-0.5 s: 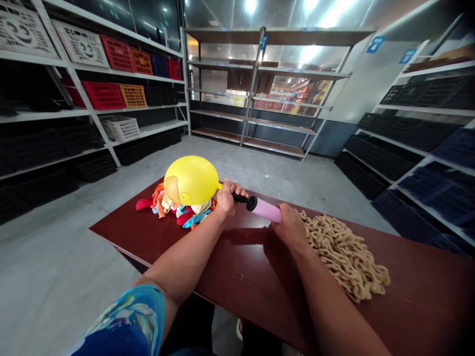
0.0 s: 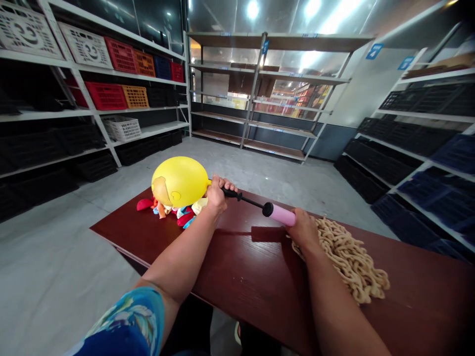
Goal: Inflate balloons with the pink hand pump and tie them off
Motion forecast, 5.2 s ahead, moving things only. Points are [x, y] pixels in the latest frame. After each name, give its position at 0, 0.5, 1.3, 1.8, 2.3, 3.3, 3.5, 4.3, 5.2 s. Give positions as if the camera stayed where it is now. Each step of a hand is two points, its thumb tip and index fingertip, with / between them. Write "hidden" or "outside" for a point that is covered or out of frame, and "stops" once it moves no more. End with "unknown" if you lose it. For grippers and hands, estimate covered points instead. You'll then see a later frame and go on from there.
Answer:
bright yellow printed balloon: [180, 182] [194, 180] [193, 180] [181, 179] [189, 178] [181, 159] [171, 175] [184, 149] [192, 143]
pink hand pump: [278, 213] [263, 210] [264, 211] [276, 214] [263, 211] [272, 212] [277, 213] [276, 210] [280, 208]
left hand: [215, 171]/[220, 187] [228, 177]/[232, 193] [230, 179]/[233, 194] [218, 175]/[221, 189] [224, 176]/[228, 191] [222, 170]/[226, 188] [217, 169]/[223, 185] [229, 158]/[232, 176] [233, 150]/[235, 167]
right hand: [291, 223]/[292, 215] [278, 222]/[278, 212] [277, 223]/[278, 213] [290, 223]/[290, 214] [278, 224]/[279, 214] [282, 225]/[283, 215] stops

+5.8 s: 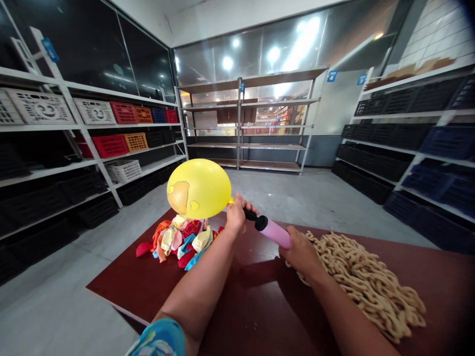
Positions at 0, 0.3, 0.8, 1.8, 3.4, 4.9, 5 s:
bright yellow printed balloon: [199, 189] [189, 180] [242, 163] [221, 181] [321, 198] [257, 181] [249, 176]
pink hand pump: [271, 229] [278, 233] [269, 247] [262, 249] [274, 251] stops
left hand: [239, 190]/[243, 206] [224, 185]/[229, 197] [258, 196]/[250, 212] [263, 203]/[259, 220] [292, 236]/[287, 244] [260, 194]/[264, 203] [261, 194]/[264, 202]
right hand: [286, 245]/[283, 236] [298, 247]/[293, 236] [288, 265]/[288, 245] [280, 261]/[274, 239] [291, 229]/[281, 219] [340, 272]/[342, 272] [343, 280]/[342, 278]

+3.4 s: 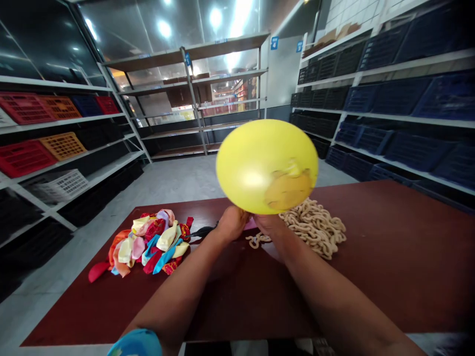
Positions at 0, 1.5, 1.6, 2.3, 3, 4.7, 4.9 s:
bright yellow printed balloon: [267, 166] [202, 164] [191, 160] [215, 166] [232, 166] [220, 148] [237, 155]
short piece of beige rope: hidden hidden hidden [242, 200] [240, 196] [224, 191] [224, 191]
left hand: [249, 208]/[246, 216] [209, 176]/[214, 184] [209, 176]/[213, 184] [224, 183]/[228, 188] [236, 191]/[239, 201] [227, 190]/[227, 189] [226, 188]/[226, 189]
right hand: [246, 201]/[238, 194] [291, 225]/[292, 224] [294, 229]/[293, 228] [241, 198]/[245, 199] [239, 192]/[243, 187] [224, 202]/[218, 198] [226, 196]/[226, 195]

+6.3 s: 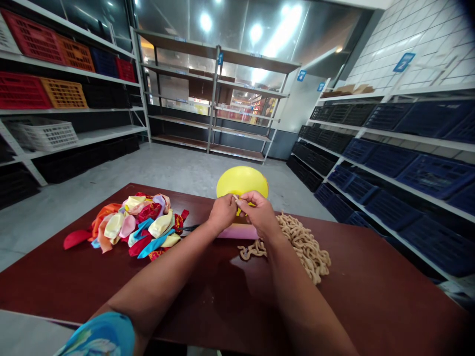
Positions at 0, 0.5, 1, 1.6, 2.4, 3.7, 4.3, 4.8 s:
bright yellow printed balloon: [242, 184] [238, 176] [242, 173] [241, 179] [233, 178] [220, 176] hidden hidden
pale cream balloon: [161, 223] [161, 223] [161, 223] [161, 223] [161, 223] [161, 223] [162, 220] [234, 205]
short piece of beige rope: [237, 201] [240, 204] [240, 200] [238, 202] [252, 202] hidden hidden hidden
left hand: [235, 199]/[237, 208] [237, 199]/[238, 208] [237, 195]/[237, 206] [238, 195]/[237, 207] [253, 207]/[248, 215] [249, 205]/[245, 196] [245, 193]/[245, 185] [225, 182]/[225, 183]
right hand: [238, 200]/[240, 200] [241, 200]/[243, 205] [243, 197]/[241, 201] [240, 198]/[242, 201] [256, 194]/[254, 196] unknown

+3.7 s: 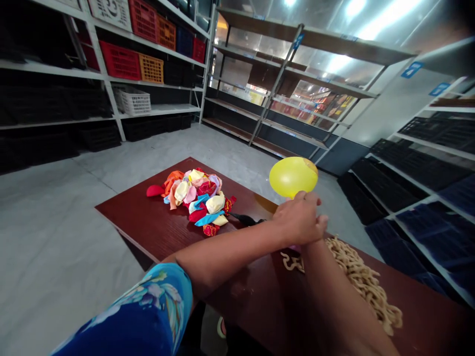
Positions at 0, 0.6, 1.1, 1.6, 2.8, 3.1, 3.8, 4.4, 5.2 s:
bright yellow printed balloon: [293, 176] hidden hidden hidden [286, 200] stops
pink hand pump: [256, 222] [256, 222] [256, 222] [256, 222] [265, 213] [265, 213] [263, 211] [259, 212] [256, 212]
pale cream balloon: [215, 203] [218, 199] [296, 211] [292, 201] [223, 178] [226, 180] [229, 190] stops
left hand: [327, 219]/[320, 207] [345, 208]/[340, 197] [296, 184]/[293, 184] [303, 217]/[301, 221] [240, 175]/[235, 168] [244, 178]/[237, 168] [249, 183]/[239, 177] [238, 176]/[241, 191] [239, 174]/[245, 191]

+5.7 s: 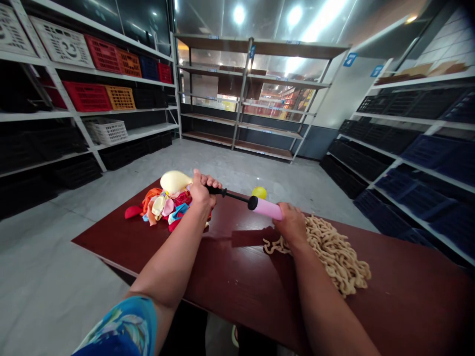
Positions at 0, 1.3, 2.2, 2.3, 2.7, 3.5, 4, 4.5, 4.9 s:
pink hand pump: [263, 207] [249, 200] [251, 200] [250, 199] [253, 201] [248, 200] [252, 200] [249, 201] [254, 200]
pale cream balloon: [175, 183] [184, 143] [189, 147] [199, 152] [187, 143] [201, 152] [191, 140] [191, 141] [184, 141]
left hand: [195, 168]/[203, 184] [213, 146]/[215, 165] [216, 149]/[218, 169] [224, 154]/[225, 172] [216, 150]/[217, 168] [227, 158]/[230, 170] [224, 164]/[222, 164] [221, 164]/[217, 166] [222, 163]/[217, 165]
right hand: [277, 216]/[277, 209] [256, 212]/[258, 204] [257, 212]/[259, 203] [255, 211]/[258, 203] [258, 211]/[260, 202] [253, 212]/[257, 207] [257, 212]/[259, 205] [256, 212]/[259, 205] [260, 211]/[263, 204]

